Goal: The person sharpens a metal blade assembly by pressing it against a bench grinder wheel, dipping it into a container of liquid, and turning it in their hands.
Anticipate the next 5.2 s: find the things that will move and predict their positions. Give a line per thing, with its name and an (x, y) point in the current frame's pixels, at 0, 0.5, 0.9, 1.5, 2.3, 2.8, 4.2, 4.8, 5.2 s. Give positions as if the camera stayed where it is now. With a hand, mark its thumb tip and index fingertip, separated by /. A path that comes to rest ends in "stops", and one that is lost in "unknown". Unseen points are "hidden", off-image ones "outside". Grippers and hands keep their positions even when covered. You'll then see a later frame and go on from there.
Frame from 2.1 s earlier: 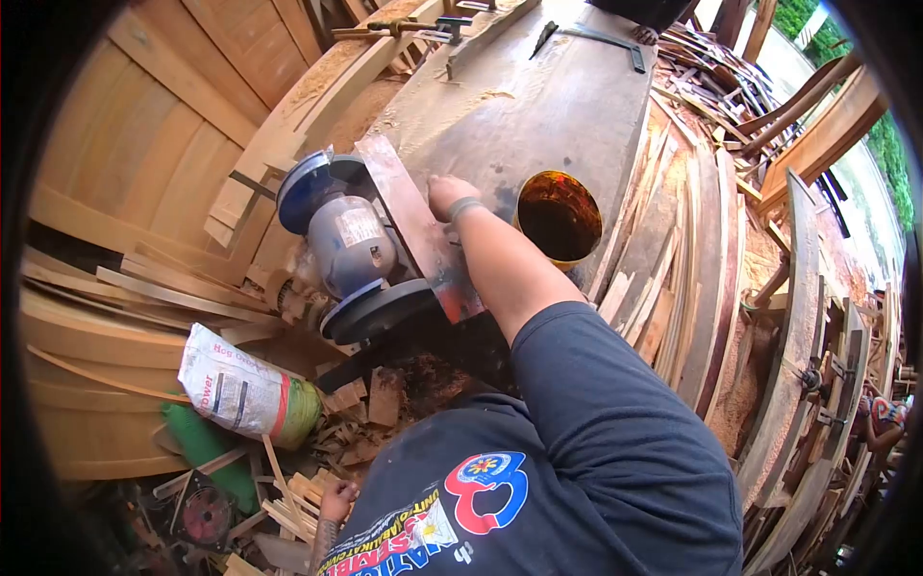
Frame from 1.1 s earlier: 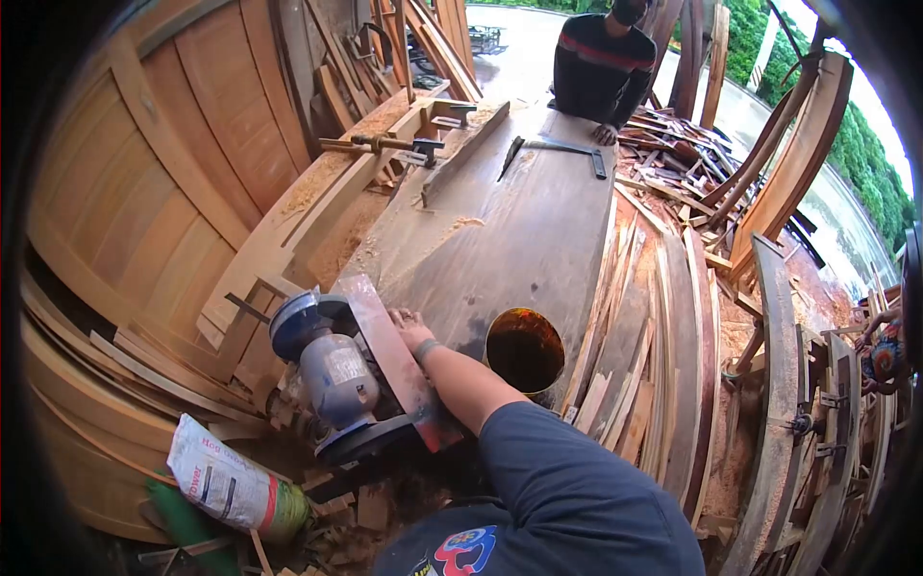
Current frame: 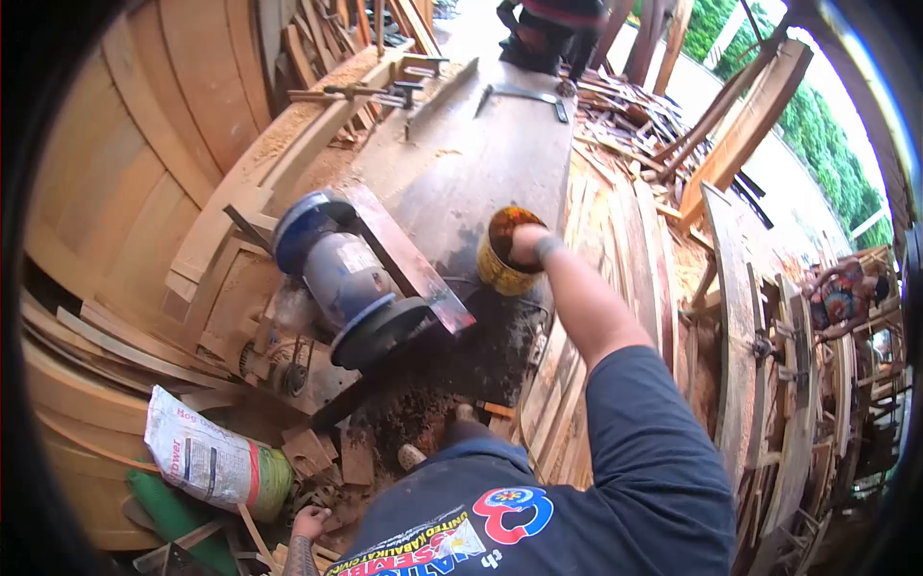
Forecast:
metal planer blade assembly: hidden hidden (515, 226) (516, 226) (443, 344) (395, 368) (406, 350) (406, 348) (398, 352)
left hand: (330, 513)/(326, 516) (371, 521)/(362, 523) (381, 507)/(371, 509) (391, 491)/(382, 491) (429, 378)/(417, 366) (380, 394)/(367, 388) (387, 354)/(377, 358) (386, 351)/(376, 357) (377, 358)/(368, 365)
right hand: (514, 255)/(521, 252) (509, 262)/(508, 260) (519, 242)/(520, 223) (515, 240)/(524, 220) (459, 323)/(475, 294) (418, 366)/(424, 348) (420, 328)/(427, 315) (421, 326)/(429, 315) (412, 333)/(421, 322)

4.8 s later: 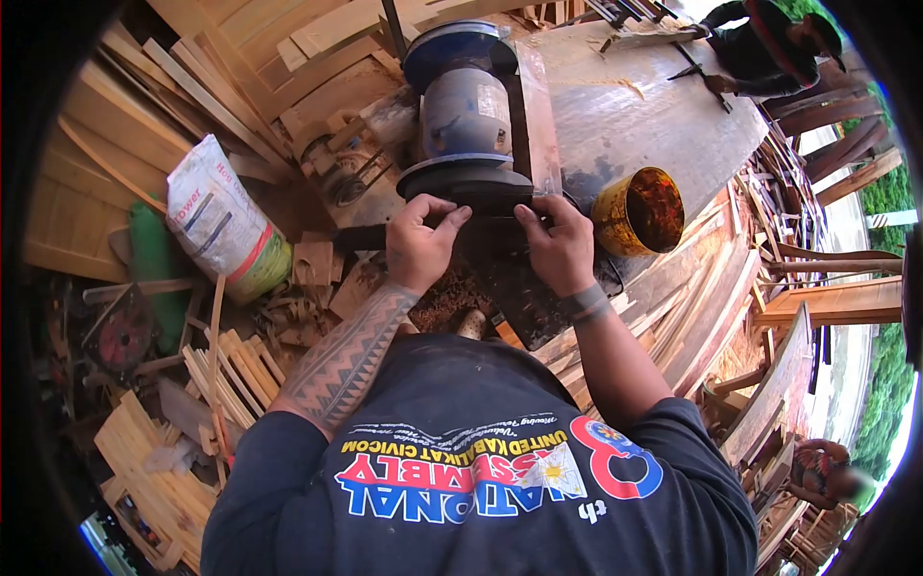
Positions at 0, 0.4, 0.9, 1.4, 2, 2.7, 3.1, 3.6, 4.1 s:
metal planer blade assembly: (487, 220) (476, 219) (469, 217) (457, 220) (485, 218) (482, 218) stops
left hand: (465, 209)/(450, 208) (450, 210)/(435, 211) (443, 210)/(429, 212) (429, 210)/(416, 216) (460, 210)/(445, 210) (456, 211)/(441, 212) stops
right hand: (519, 210)/(533, 206) (505, 210)/(519, 206) (499, 210)/(514, 207) (486, 211)/(502, 208) (513, 209)/(527, 205) (509, 211)/(524, 206) stops

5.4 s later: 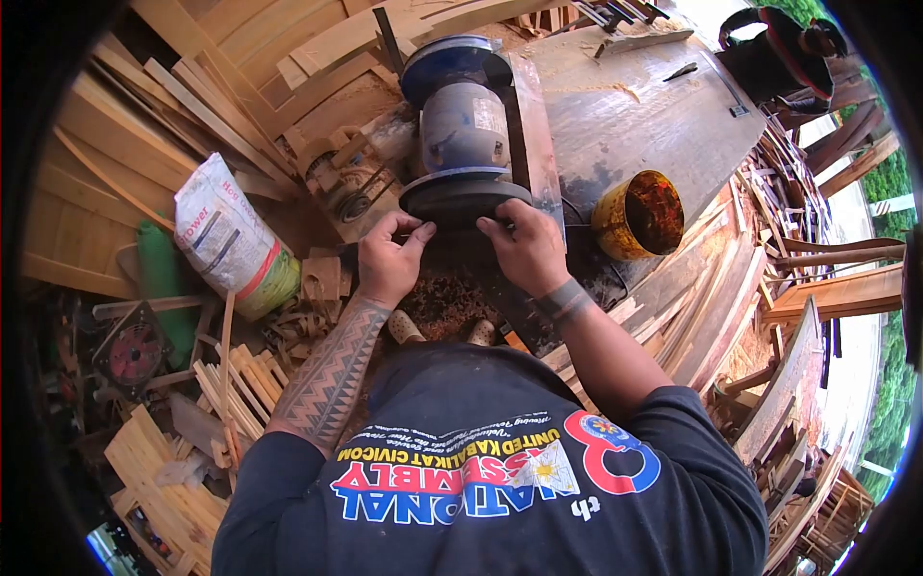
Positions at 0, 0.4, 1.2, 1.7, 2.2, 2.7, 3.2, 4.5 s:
metal planer blade assembly: (454, 232) (467, 230) (468, 229) (445, 230) (470, 252) (511, 275) (517, 300) hidden
left hand: (431, 224)/(418, 229) (442, 224)/(429, 226) (443, 223)/(431, 224) (422, 228)/(411, 230) (435, 290)/(427, 285) (474, 329)/(476, 336) (495, 356)/(499, 373) (411, 357)/(411, 336)
right hand: (484, 223)/(502, 219) (493, 223)/(511, 219) (494, 222)/(512, 218) (472, 224)/(491, 218) (500, 256)/(512, 230) (532, 260)/(548, 229) (533, 270)/(537, 238) (655, 200)/(654, 197)

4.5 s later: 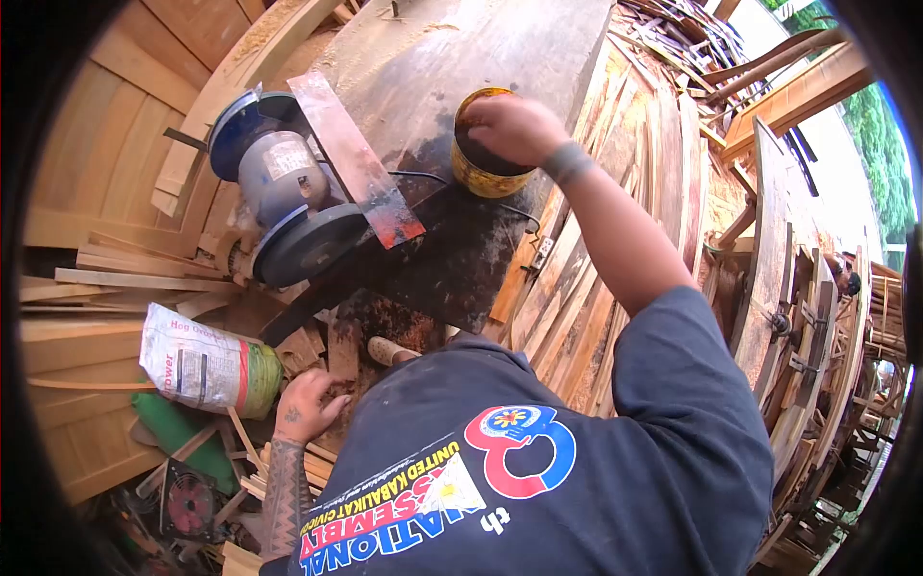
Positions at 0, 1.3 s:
left hand: (346, 402)/(337, 384) (216, 310)/(213, 311)
right hand: (482, 123)/(483, 120) (525, 287)/(534, 288)

